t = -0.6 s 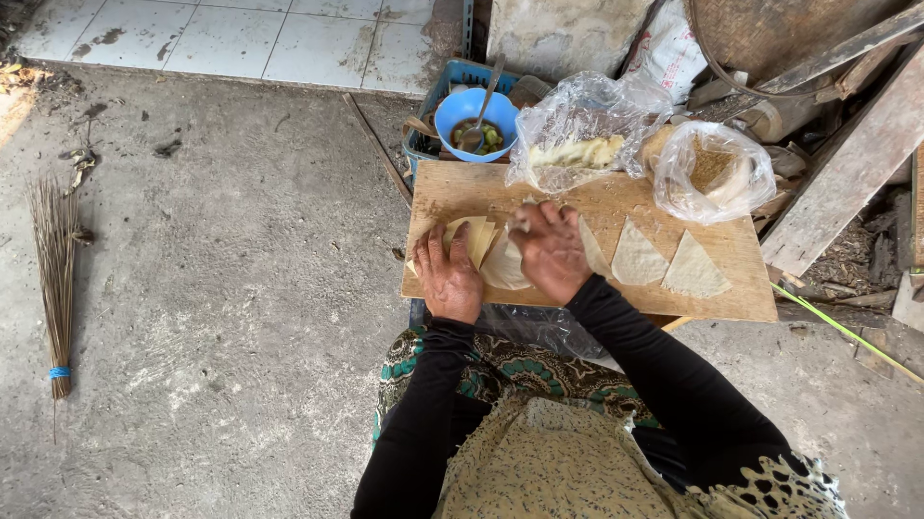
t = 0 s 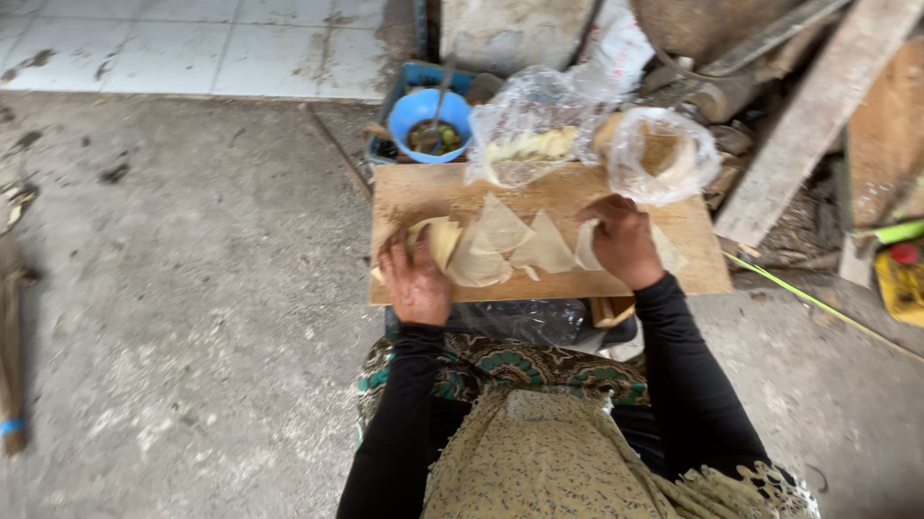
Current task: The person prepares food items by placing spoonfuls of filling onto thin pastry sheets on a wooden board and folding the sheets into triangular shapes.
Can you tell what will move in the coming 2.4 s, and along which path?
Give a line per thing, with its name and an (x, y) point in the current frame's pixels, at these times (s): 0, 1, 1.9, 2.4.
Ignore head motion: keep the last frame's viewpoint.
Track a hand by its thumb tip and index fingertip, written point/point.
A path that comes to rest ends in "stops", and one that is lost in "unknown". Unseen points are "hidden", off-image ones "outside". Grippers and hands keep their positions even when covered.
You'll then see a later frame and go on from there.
thin triangular pastry sheet: (595, 235) (633, 245) stops
right hand: (607, 223)/(584, 222) (654, 233)/(633, 215) (675, 200)/(668, 196) (657, 179)/(657, 169)

